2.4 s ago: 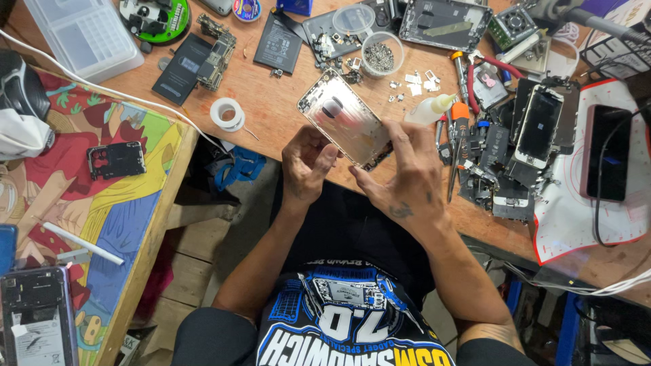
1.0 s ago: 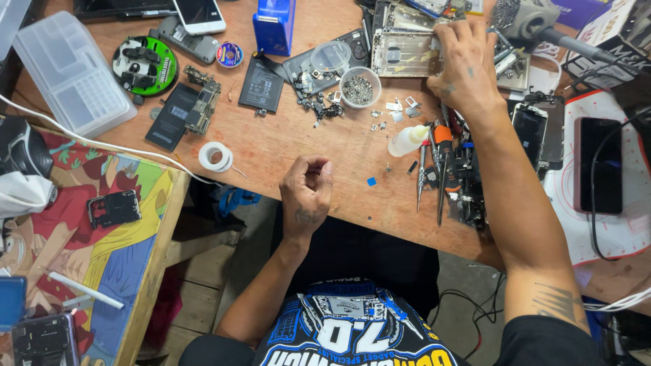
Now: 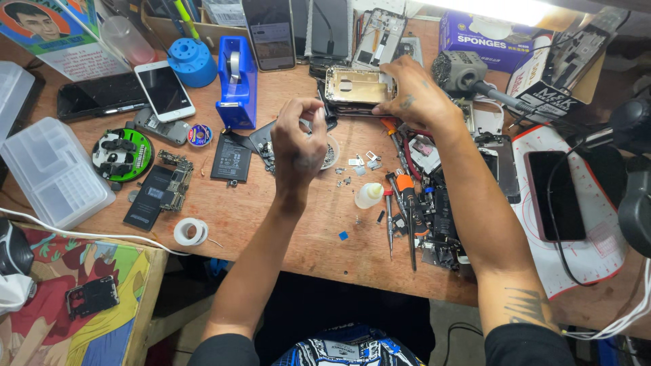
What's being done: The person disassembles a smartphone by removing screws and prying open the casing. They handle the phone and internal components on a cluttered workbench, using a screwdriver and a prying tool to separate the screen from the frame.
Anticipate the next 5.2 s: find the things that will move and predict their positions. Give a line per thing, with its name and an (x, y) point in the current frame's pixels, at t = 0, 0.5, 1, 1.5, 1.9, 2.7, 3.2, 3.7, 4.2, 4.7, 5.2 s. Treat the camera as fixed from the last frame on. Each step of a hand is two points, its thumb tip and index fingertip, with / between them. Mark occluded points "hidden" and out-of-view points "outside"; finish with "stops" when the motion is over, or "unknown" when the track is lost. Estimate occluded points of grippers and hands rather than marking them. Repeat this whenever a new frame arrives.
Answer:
gold metal phone housing: (358, 86) (362, 84) (361, 76) (348, 138) stops
opened dark smartphone with white battery label: outside outside outside outside outside outside outside outside outside (266, 306) (287, 276)
left hand: (317, 113)/(318, 107) (342, 101)/(331, 71) (318, 109)/(313, 90) (325, 212)/(327, 201) (364, 262)/(359, 243) (254, 306)/(249, 283) (198, 317)/(143, 279) outside outside (293, 297)/(268, 255) (319, 284)/(301, 234)
right hand: (376, 115)/(384, 67) (374, 109)/(387, 65) (379, 113)/(392, 65) (367, 241)/(384, 215) (364, 262)/(370, 252) (271, 315)/(271, 304) (229, 344)/(225, 329) outside (287, 310)/(286, 297) (322, 277)/(326, 261) (348, 226)/(367, 194)

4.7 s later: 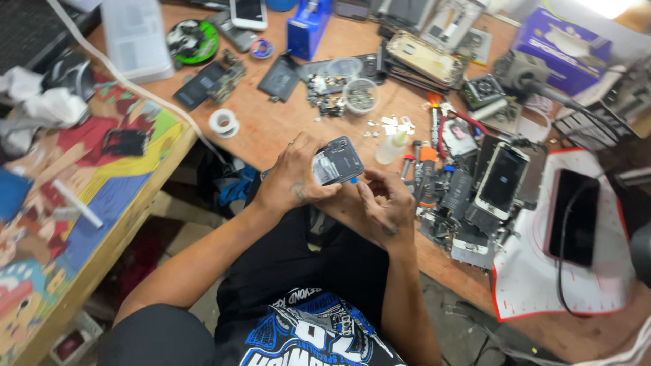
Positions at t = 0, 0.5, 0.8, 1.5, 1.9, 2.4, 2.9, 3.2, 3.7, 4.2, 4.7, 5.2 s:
opened dark smartphone with white battery label: (325, 166) (346, 155) (352, 153) (365, 162) (359, 163) (357, 168) (360, 168) (349, 157) (343, 165) (362, 175) stops
small squeeze bottle with yellow nozzle: (393, 146) (393, 146) (420, 133) (434, 87) (425, 88) stops
left hand: (336, 188)/(328, 143) (362, 184)/(359, 139) (363, 182)/(370, 136) (391, 176)/(394, 144) (380, 157)/(388, 148) (392, 157)/(405, 130) (377, 203)/(384, 145) (369, 185)/(370, 137) (361, 194)/(364, 153) (379, 200)/(383, 163) (350, 122)/(345, 119) (366, 103)/(360, 103)
right hand: (362, 185)/(370, 174) (402, 147)/(431, 121) (404, 139)/(423, 128) (417, 100)/(437, 93) (426, 140)/(427, 134) (416, 126)/(423, 124) (424, 151)/(418, 149) (411, 169)/(408, 161) (411, 138)/(409, 134) (381, 146)/(376, 135) (411, 125)/(409, 122) (394, 137)/(390, 131)

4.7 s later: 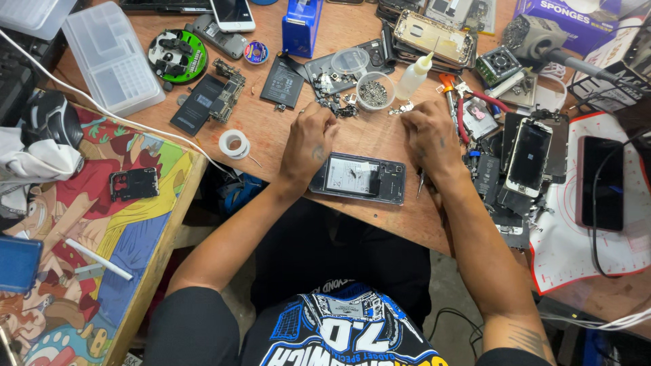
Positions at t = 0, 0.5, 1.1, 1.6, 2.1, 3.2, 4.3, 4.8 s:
left hand: (338, 126)/(332, 123) (353, 102)/(347, 102) (339, 128)/(339, 127) (344, 113)/(343, 109) (357, 111)/(352, 111) (337, 84)/(338, 81) (364, 146)/(365, 141) (353, 173)/(355, 174)
right hand: (404, 119)/(401, 116) (387, 134)/(382, 129) (375, 152)/(357, 135) (392, 135)/(389, 122) (386, 129)/(378, 118) (375, 120)/(385, 119) (370, 113)/(371, 108) (386, 127)/(388, 123)

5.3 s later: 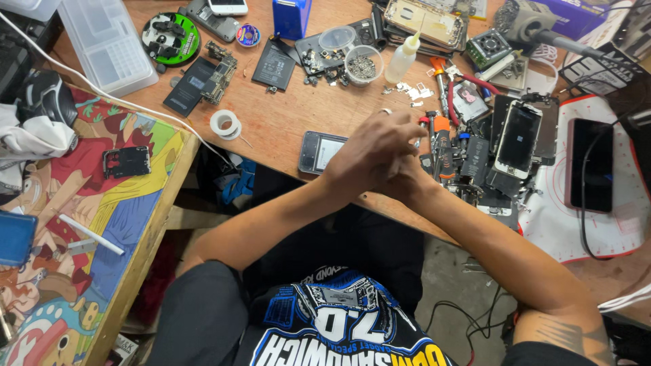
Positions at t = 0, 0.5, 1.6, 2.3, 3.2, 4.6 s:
precision screwdriver with red cap: (418, 137) hidden (417, 136) (407, 115) (360, 123) (315, 120)
left hand: (400, 157)/(418, 136) (437, 162)/(443, 148) (385, 208)/(387, 207) (345, 175)/(333, 155) (327, 185)/(312, 120) (339, 189)/(311, 119)
right hand: (354, 173)/(357, 133) (393, 155)/(391, 136) (413, 153)/(426, 133) (399, 115)/(404, 110) (360, 127)/(376, 94) (320, 130)/(321, 98)

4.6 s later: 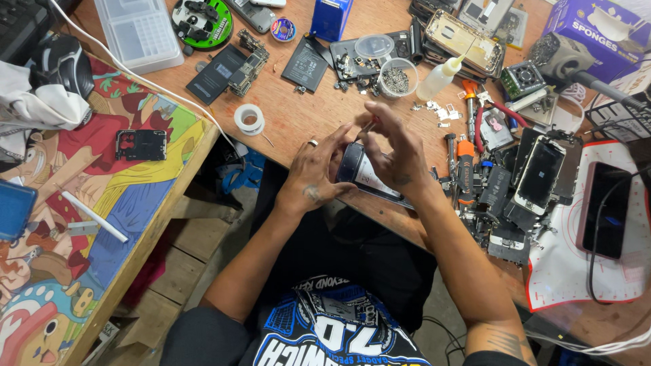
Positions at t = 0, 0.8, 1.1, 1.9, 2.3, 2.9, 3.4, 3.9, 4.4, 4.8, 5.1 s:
precision screwdriver with red cap: (366, 129) (370, 131) (370, 132) (370, 127) (368, 128) (370, 128) (373, 128) (379, 125) (387, 125) (397, 122) (389, 129)
left hand: (360, 198)/(345, 122) (360, 195)/(351, 119) (359, 198)/(351, 122) (359, 197)/(350, 122) (357, 198)/(350, 122) (361, 197)/(354, 122) (351, 156)/(349, 136) (353, 141)/(347, 141) (322, 121)/(311, 121) (310, 113)/(315, 108) (361, 192)/(349, 135)
right hand: (359, 136)/(369, 105) (362, 135)/(375, 107) (361, 138)/(375, 108) (366, 131)/(376, 98) (367, 133)/(375, 102) (365, 135)/(377, 102) (371, 132)/(388, 101) (373, 131)/(396, 99) (381, 129)/(404, 98) (392, 126)/(416, 96) (382, 136)/(405, 106)

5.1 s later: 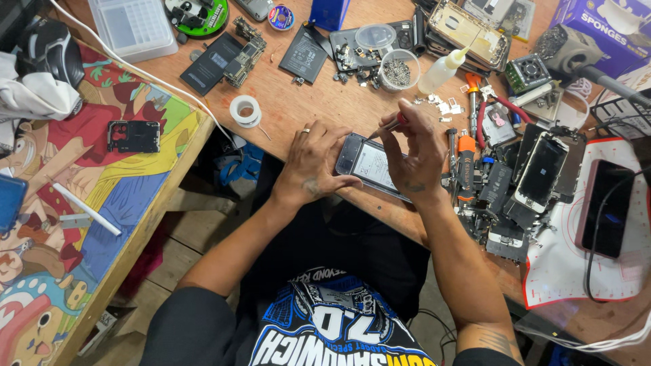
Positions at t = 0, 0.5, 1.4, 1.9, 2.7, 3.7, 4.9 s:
precision screwdriver with red cap: (388, 126) (377, 124) (374, 128) (373, 127) (374, 127) (373, 132) (384, 125)
left hand: (359, 189)/(346, 131) (366, 192)/(351, 132) (366, 192)/(352, 131) (365, 190)/(351, 131) (366, 191)/(352, 131) (367, 176)/(352, 131) (363, 146)/(358, 141)
right hand: (380, 133)/(403, 102) (372, 130)/(387, 102) (371, 128)/(379, 108) (371, 132)/(382, 104) (369, 129)/(380, 105) (368, 133)/(381, 108) (384, 128)/(404, 98)

